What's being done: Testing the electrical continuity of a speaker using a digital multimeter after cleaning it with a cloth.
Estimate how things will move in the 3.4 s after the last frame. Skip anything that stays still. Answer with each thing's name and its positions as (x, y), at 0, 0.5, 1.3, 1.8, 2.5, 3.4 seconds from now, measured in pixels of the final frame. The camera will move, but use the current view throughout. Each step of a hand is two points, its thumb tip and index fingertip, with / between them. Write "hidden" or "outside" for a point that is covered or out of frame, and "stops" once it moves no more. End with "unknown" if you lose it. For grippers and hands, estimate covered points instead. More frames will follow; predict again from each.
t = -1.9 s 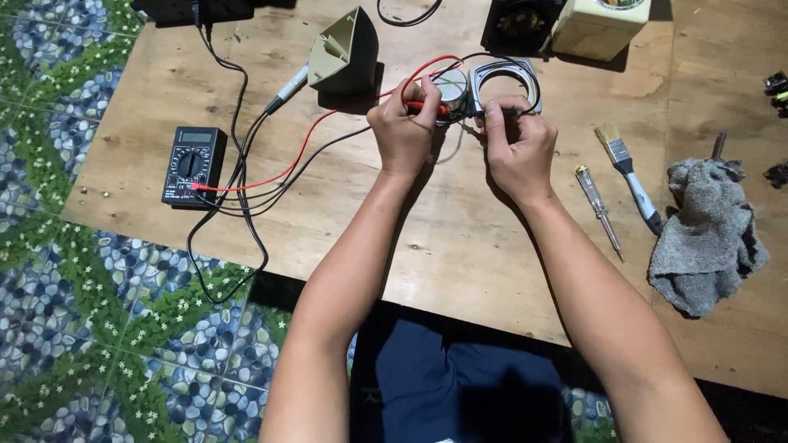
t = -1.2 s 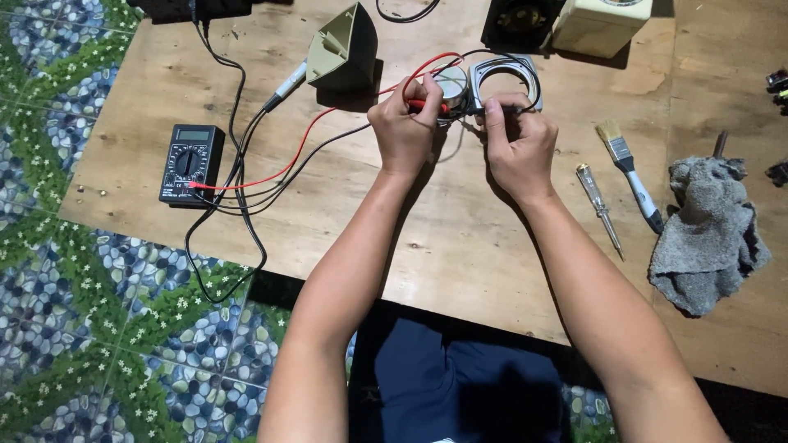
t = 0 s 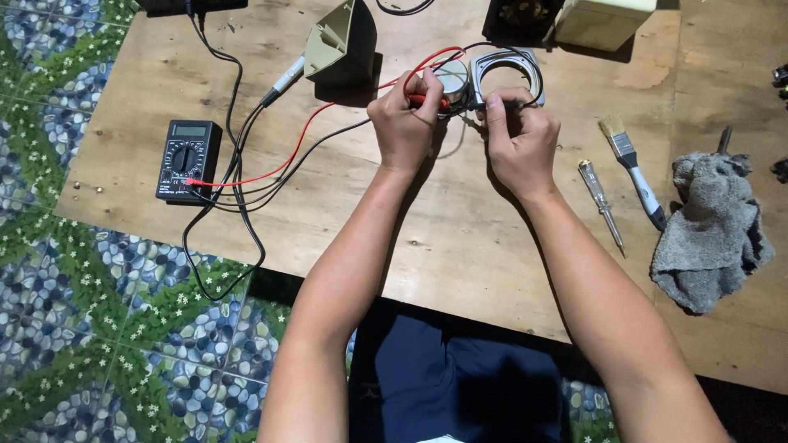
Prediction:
red multimeter probe with lead: (424, 100) (424, 99) (422, 100) (410, 126) (268, 324) (344, 209)
black multimeter probe with lead: (504, 105) (504, 105) (503, 105) (487, 109) (255, 339) (347, 222)
left hand: (427, 73)/(425, 99) (427, 72)/(425, 100) (425, 72)/(426, 99) (416, 100)/(415, 138) (307, 350)/(299, 336) (377, 340)/(364, 335)
right hand: (493, 97)/(490, 104) (494, 97)/(489, 104) (493, 97)/(488, 102) (495, 102)/(471, 111) (233, 346)/(273, 350) (359, 225)/(370, 228)

